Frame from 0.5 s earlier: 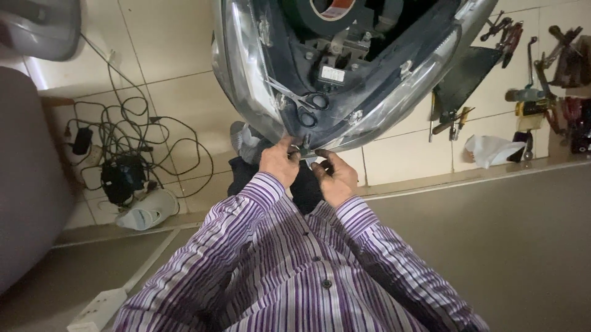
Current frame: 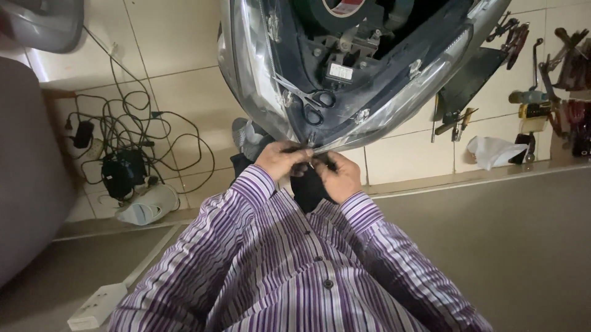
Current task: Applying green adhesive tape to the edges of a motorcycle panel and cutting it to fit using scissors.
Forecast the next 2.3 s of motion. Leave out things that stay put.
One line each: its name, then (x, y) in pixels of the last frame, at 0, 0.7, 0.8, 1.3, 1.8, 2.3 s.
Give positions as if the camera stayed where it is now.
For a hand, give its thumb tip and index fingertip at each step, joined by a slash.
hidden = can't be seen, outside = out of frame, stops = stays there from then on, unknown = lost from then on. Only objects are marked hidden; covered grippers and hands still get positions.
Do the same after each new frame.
left hand: (311, 155)/(306, 150) (305, 148)/(301, 145) (303, 148)/(301, 144) (308, 144)/(299, 142) (304, 138)/(300, 139) (305, 140)/(299, 139)
right hand: (313, 162)/(312, 158) (316, 154)/(319, 153) (317, 154)/(321, 152) (320, 148)/(322, 151) (319, 144)/(320, 145) (320, 146)/(319, 145)

